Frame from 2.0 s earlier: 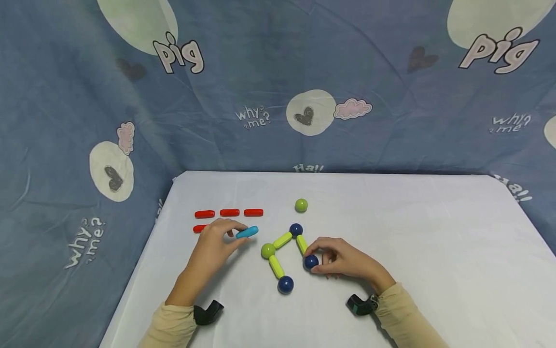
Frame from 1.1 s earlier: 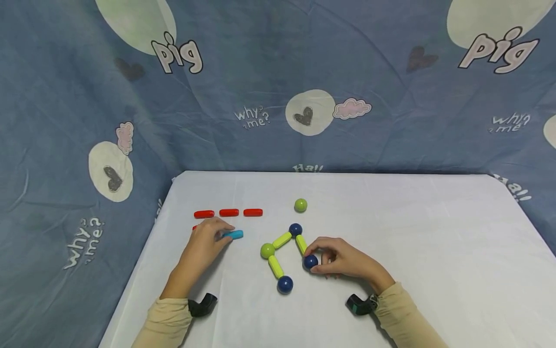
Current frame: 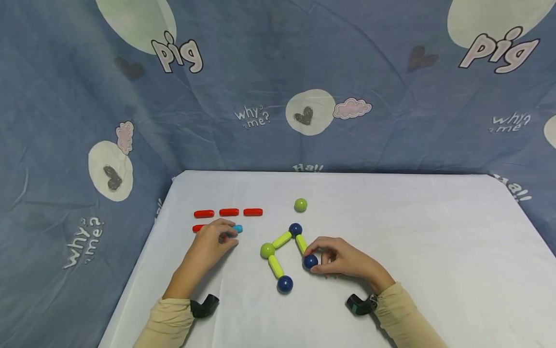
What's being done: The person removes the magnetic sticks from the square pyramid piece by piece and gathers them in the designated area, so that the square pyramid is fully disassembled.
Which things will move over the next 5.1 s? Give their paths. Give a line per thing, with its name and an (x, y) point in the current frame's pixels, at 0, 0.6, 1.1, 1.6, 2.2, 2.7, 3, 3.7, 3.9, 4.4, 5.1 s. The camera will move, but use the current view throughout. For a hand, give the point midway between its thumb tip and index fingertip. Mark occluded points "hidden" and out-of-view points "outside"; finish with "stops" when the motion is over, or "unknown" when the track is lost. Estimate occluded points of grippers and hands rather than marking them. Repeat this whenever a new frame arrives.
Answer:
lime magnetic stick: (275, 267) (275, 267) (275, 267) (275, 267) (276, 268) (274, 260) (275, 258) (279, 252) (279, 248) (293, 243) (293, 246)
lime magnetic stick: (281, 241) (281, 241) (281, 241) (281, 241) (282, 241) (291, 239) (297, 241) (305, 258) (303, 258) (313, 261) (314, 262)
lime magnetic stick: (301, 246) (301, 246) (301, 246) (301, 246) (302, 247) (306, 256) (309, 259) (298, 280) (293, 281) (298, 277) (299, 281)
dark blue ball: (295, 229) (295, 229) (295, 229) (295, 229) (296, 231) (308, 236) (313, 241) (317, 273) (312, 277) (317, 280) (319, 283)
dark blue ball: (310, 262) (311, 262) (311, 262) (310, 262) (308, 265) (304, 274) (304, 278) (280, 288) (274, 284) (278, 274) (280, 278)
dark blue ball: (285, 284) (285, 284) (285, 284) (285, 284) (283, 285) (273, 281) (272, 278) (263, 260) (261, 254) (275, 242) (275, 247)
green ball: (268, 250) (268, 250) (268, 250) (268, 250) (268, 252) (274, 241) (280, 239) (294, 242) (295, 242) (310, 243) (310, 244)
left hand: (230, 238) (231, 233) (230, 233) (231, 233) (267, 259) (274, 260) (273, 257) (271, 253) (262, 250) (279, 271) (282, 278)
right hand: (300, 262) (300, 263) (300, 263) (300, 262) (299, 259) (304, 250) (310, 248) (306, 258) (305, 259) (303, 262) (298, 280)

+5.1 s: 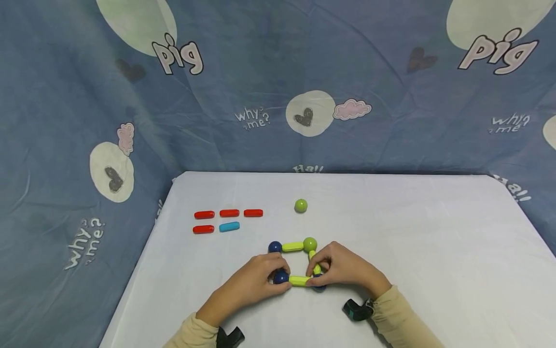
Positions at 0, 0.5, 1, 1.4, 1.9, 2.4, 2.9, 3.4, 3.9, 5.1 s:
dark blue ball: (319, 283) (334, 281) (324, 295) (317, 303) (320, 289) (329, 228) (322, 208) stops
right hand: (298, 281) (308, 276) (305, 276) (307, 303) (309, 287) (318, 228) (312, 207) stops

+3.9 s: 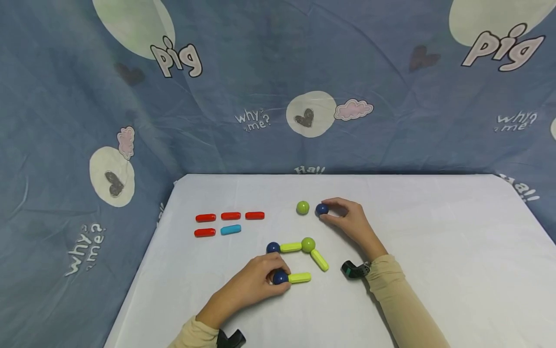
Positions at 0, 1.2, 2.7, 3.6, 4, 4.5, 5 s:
left hand: (283, 279) (283, 280) (282, 279) (282, 280) (281, 280) (281, 272) (283, 266)
right hand: (313, 209) (314, 209) (314, 208) (315, 206) (327, 201) (310, 237) (310, 237)

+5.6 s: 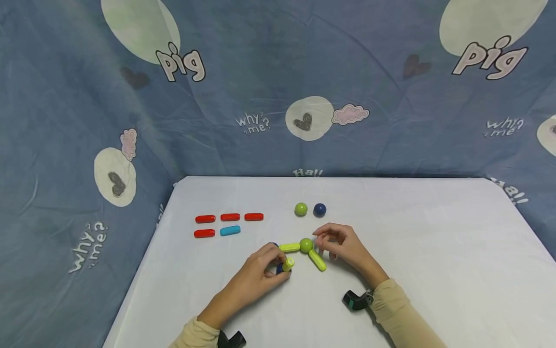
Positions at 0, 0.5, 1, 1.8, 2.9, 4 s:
lime magnetic stick: (288, 264) (278, 271) (279, 271) (281, 275) (266, 259) (255, 247)
dark blue ball: (281, 270) (295, 271) (296, 270) (300, 272) (313, 267) (311, 269)
left hand: (281, 269) (279, 271) (281, 271) (281, 275) (265, 259) (250, 247)
right hand: (308, 239) (306, 242) (295, 262) (290, 273) (306, 266) (304, 267)

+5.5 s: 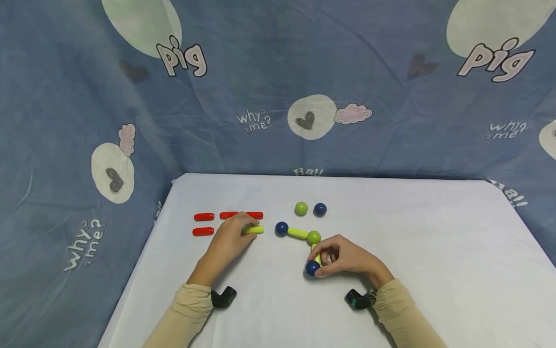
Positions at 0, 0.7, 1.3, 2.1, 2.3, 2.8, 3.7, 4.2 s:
lime magnetic stick: (298, 234) (298, 234) (295, 245) (297, 251) (298, 252) (300, 253) stops
lime magnetic stick: (317, 256) (317, 256) (323, 266) (323, 267) (322, 269) (325, 276) stops
dark blue ball: (312, 268) (312, 268) (318, 258) (340, 211) (336, 213) stops
dark blue ball: (281, 229) (281, 229) (278, 247) (276, 256) stops
green ball: (314, 238) (314, 238) (312, 242) (315, 248) (315, 251) stops
left hand: (250, 230) (278, 237) (279, 247) (281, 254) stops
right hand: (305, 266) (306, 266) (310, 257) (330, 209) stops

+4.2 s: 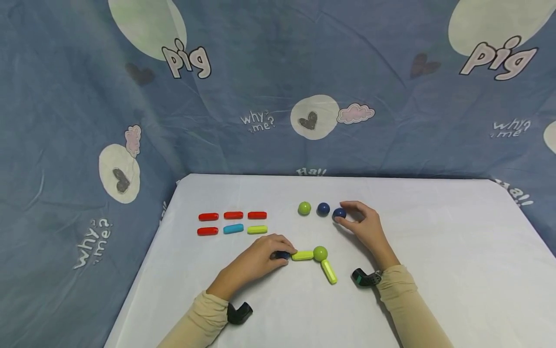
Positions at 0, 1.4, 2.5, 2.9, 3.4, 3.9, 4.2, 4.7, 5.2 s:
dark blue ball: (281, 255) (295, 236) (309, 224) stops
left hand: (284, 257) (289, 237) (303, 223) (303, 223) (302, 223) (306, 242) (301, 259) stops
right hand: (329, 211) (308, 256) stops

